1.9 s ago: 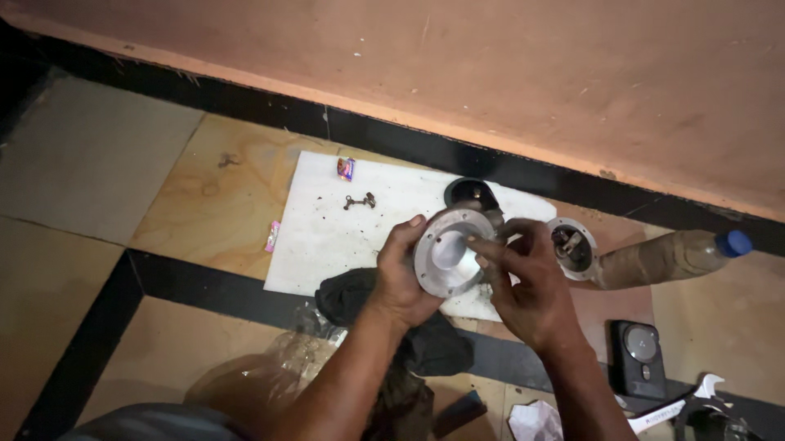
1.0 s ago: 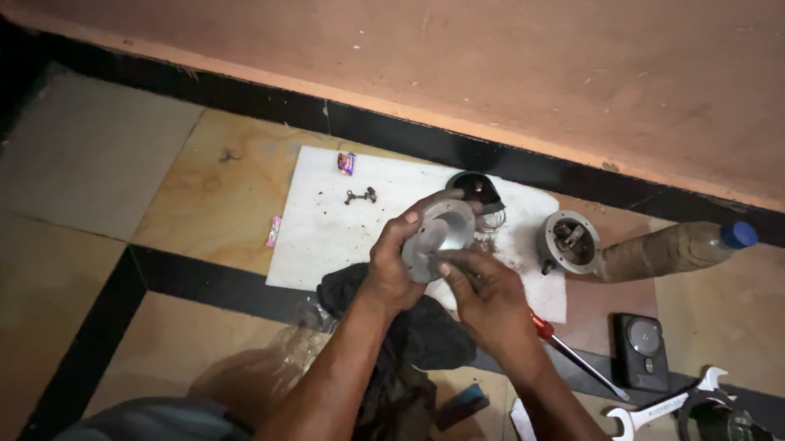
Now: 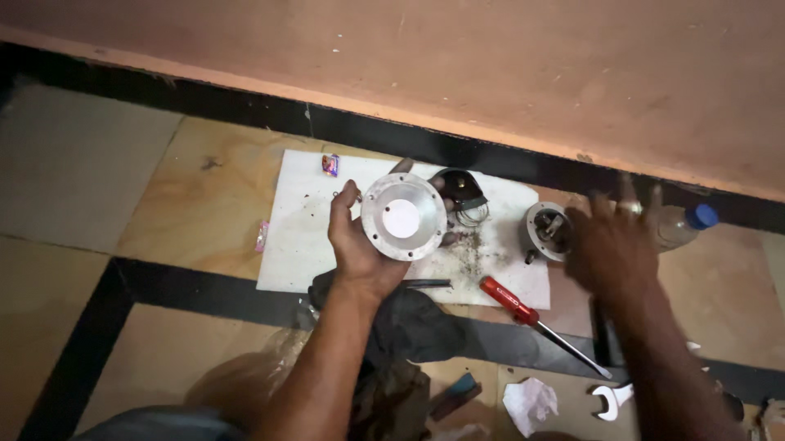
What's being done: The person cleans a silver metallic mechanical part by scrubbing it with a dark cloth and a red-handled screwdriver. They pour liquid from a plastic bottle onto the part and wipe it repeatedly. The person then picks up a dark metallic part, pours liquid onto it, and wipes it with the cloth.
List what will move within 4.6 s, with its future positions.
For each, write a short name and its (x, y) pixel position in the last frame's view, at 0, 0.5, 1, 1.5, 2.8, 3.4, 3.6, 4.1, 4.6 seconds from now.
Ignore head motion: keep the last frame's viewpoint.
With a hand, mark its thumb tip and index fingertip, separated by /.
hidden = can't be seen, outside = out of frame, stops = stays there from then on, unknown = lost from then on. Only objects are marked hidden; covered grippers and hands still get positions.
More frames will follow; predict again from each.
round silver flanged metal cover: (402, 217) (438, 247) (475, 278) (478, 279) (498, 280) (489, 273) (487, 264) (457, 238) (466, 237)
plastic bottle with blue cap: (662, 230) (641, 278) (577, 227) (594, 211) (570, 206) (565, 208) (553, 210) (542, 206) (529, 202)
left hand: (350, 188)/(409, 167) (435, 222)/(433, 234) (476, 271)/(478, 251) (483, 265)/(479, 250) (477, 265)/(488, 247) (487, 270)/(484, 254) (484, 267)/(483, 254) (455, 237)/(455, 229) (463, 245)/(462, 229)
right hand: (562, 254)/(568, 216) (652, 233)/(623, 248) (618, 207)/(582, 206) (614, 200)/(592, 192) (637, 190)/(603, 181) (630, 190)/(600, 181) (614, 193)/(582, 184) (604, 192)/(575, 187) (596, 190)/(567, 187)

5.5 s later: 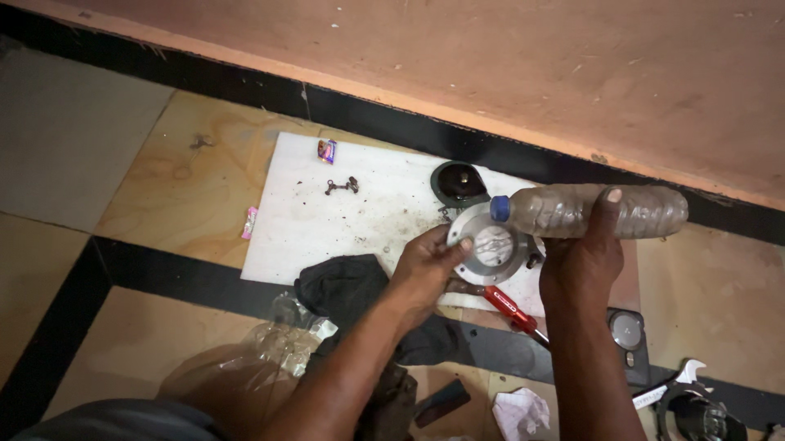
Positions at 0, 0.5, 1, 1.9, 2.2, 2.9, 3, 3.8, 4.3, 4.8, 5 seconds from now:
round silver flanged metal cover: (488, 244) (478, 250) (482, 245) (483, 244) (474, 245) (465, 251) (467, 243) (491, 254) (472, 238) (429, 229) (436, 235)
plastic bottle with blue cap: (592, 211) (598, 209) (595, 207) (590, 207) (591, 206) (587, 205) (587, 207) (600, 205) (614, 205) (587, 202) (583, 204)
left hand: (472, 244)/(478, 237) (468, 249)/(472, 235) (458, 239)/(464, 238) (472, 253)/(477, 228) (455, 229)/(465, 225) (464, 232)/(462, 230) (450, 228)/(461, 225) (463, 257)/(477, 228) (442, 213)/(451, 202) (426, 197)/(445, 208) (414, 210)/(456, 210)
right hand: (624, 199)/(582, 190) (631, 194)/(589, 183) (625, 194)/(584, 186) (619, 195)/(586, 186) (621, 196)/(584, 184) (620, 194)/(583, 184) (621, 194)/(584, 184) (625, 194)/(597, 183) (615, 187)/(590, 189) (625, 190)/(581, 181) (618, 189)/(580, 180)

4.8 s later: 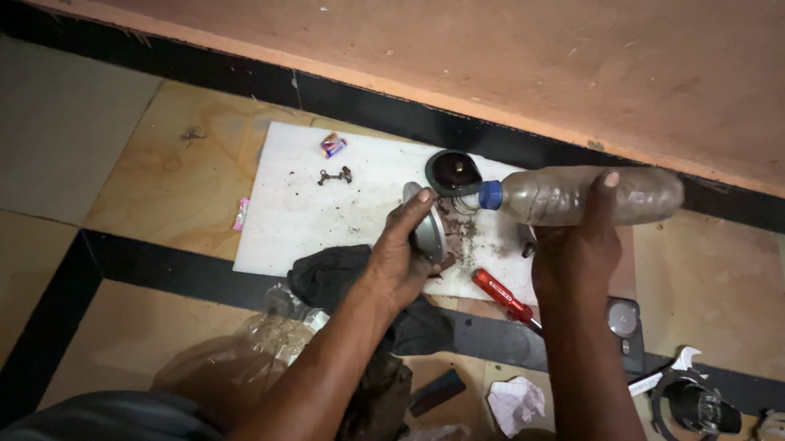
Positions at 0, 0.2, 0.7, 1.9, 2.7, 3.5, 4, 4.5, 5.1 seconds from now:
round silver flanged metal cover: (426, 224) (433, 230) (456, 233) (482, 247) (433, 210) (410, 196) (409, 196) (399, 199) (404, 223)
plastic bottle with blue cap: (585, 196) (581, 198) (588, 197) (582, 194) (682, 252) (672, 250) (672, 235) stops
dark cloth: (346, 289) (346, 289) (346, 289) (346, 289) (346, 289) (346, 289) (346, 289) (394, 326) (391, 300)
left hand: (422, 192)/(442, 203) (411, 205)/(454, 205) (456, 235)/(449, 207) (455, 229)/(466, 213) (406, 186)/(440, 180) (379, 170)/(418, 164) (377, 168)/(416, 162) (344, 165)/(408, 159) (369, 200)/(422, 189)
right hand: (623, 183)/(580, 175) (616, 182)/(578, 173) (624, 185)/(591, 177) (609, 184)/(587, 174) (699, 230)/(663, 219) (662, 247)/(591, 265) (679, 248)/(615, 251) (431, 335)/(437, 314) (425, 298)/(404, 243)

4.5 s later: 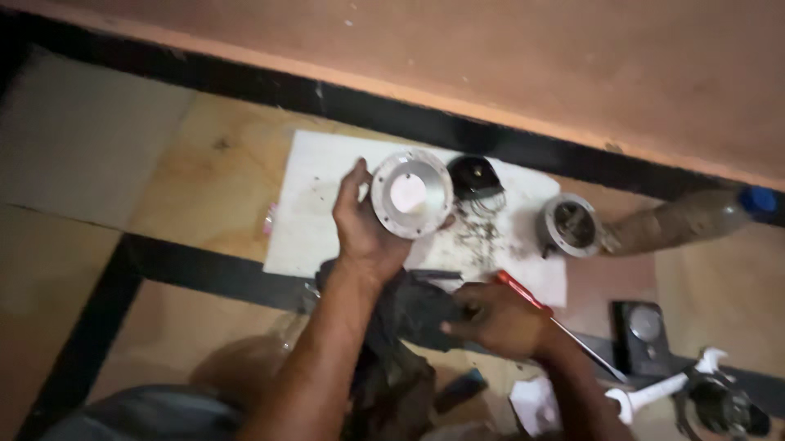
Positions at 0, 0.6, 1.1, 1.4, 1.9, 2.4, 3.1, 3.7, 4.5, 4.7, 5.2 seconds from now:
round silver flanged metal cover: (411, 194) (415, 217) (437, 228) (420, 225) (422, 214) (432, 227) (396, 202) (440, 205) (434, 210) (432, 211) (444, 215)
dark cloth: (408, 310) (408, 289) (399, 303) (396, 305) (398, 300) (412, 295) (426, 287) (431, 279) (392, 283) (393, 286) (357, 281)
left hand: (358, 162)/(418, 155) (381, 196)/(433, 183) (394, 202)/(438, 197) (382, 207)/(425, 179) (377, 192)/(424, 174) (394, 188)/(437, 180) (346, 178)/(383, 147) (408, 182)/(415, 163) (472, 225)/(489, 209) (392, 188)/(433, 185) (387, 198)/(441, 188)
right hand: (445, 326)/(451, 306) (438, 289)/(416, 237) (426, 289)/(420, 214) (413, 287)/(451, 223) (408, 282)/(430, 224) (442, 279)/(430, 220) (444, 256)/(453, 223) (459, 240)/(481, 203) (498, 221)/(499, 192) (422, 271)/(415, 227) (417, 257)/(417, 217)

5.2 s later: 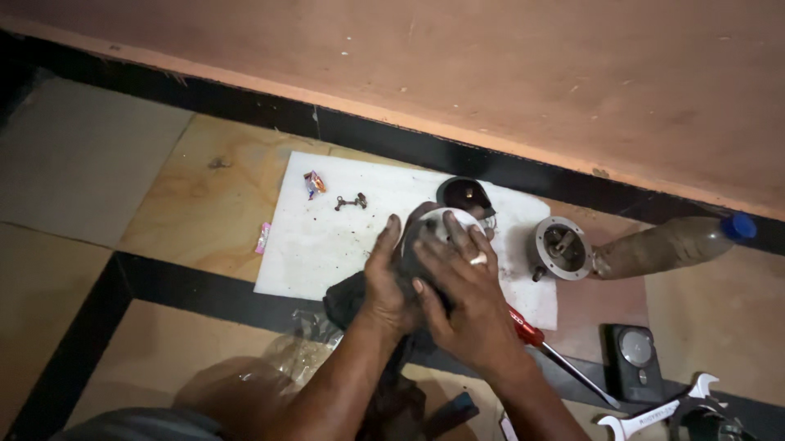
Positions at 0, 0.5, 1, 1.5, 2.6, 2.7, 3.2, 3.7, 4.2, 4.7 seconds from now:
round silver flanged metal cover: (444, 239) (430, 247) (440, 265) (438, 275) (434, 246) (435, 253) (434, 253) (430, 245) (447, 246) (434, 246)
dark cloth: (358, 306) (426, 317) (429, 320) (419, 325) (437, 295) (443, 302) (445, 308) (432, 311) (367, 303) (400, 329)
left hand: (389, 221)/(441, 212) (393, 222)/(429, 200) (404, 211)/(465, 222) (429, 224)/(463, 234) (399, 226)/(434, 204) (403, 230)/(438, 207) (398, 229)/(433, 204) (396, 220)/(438, 198) (409, 226)/(453, 212) (381, 216)/(446, 211)
right hand: (417, 281)/(418, 241) (468, 255)/(470, 245) (488, 266)/(469, 241) (485, 260)/(471, 236) (455, 259)/(466, 253) (470, 248)/(483, 242) (477, 255)/(493, 244) (440, 265)/(441, 242) (422, 276)/(420, 267) (416, 292)/(413, 281)

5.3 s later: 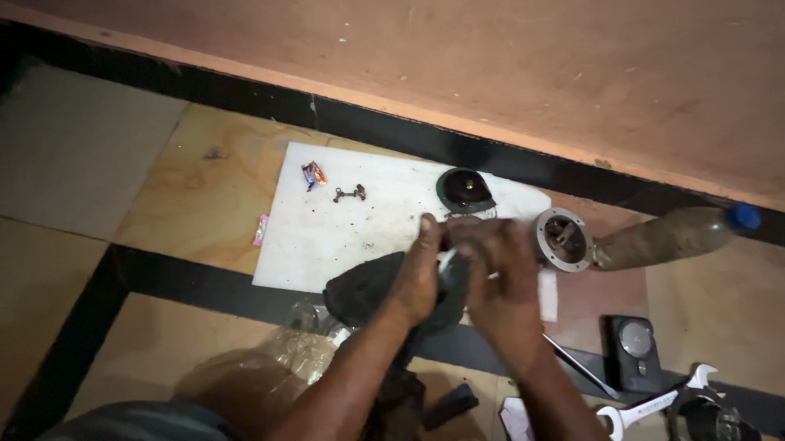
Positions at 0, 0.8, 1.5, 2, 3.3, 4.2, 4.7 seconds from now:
round silver flanged metal cover: (446, 261) (476, 239) (453, 249) (449, 248) (452, 287) (467, 262) (443, 235)
dark cloth: (386, 296) (384, 294) (374, 297) (374, 297) (393, 323) (420, 317) (426, 302)
left hand: (418, 223)/(478, 229) (457, 244)/(481, 222) (383, 210)/(452, 192) (384, 211)/(446, 189) (480, 241)/(474, 241) (492, 250)/(472, 216) (429, 204)/(433, 193)
right hand: (465, 247)/(456, 238) (483, 234)/(477, 234) (496, 225)/(499, 221) (505, 225)/(507, 223) (479, 248)/(469, 242) (501, 228)/(483, 210) (486, 251)/(468, 244)

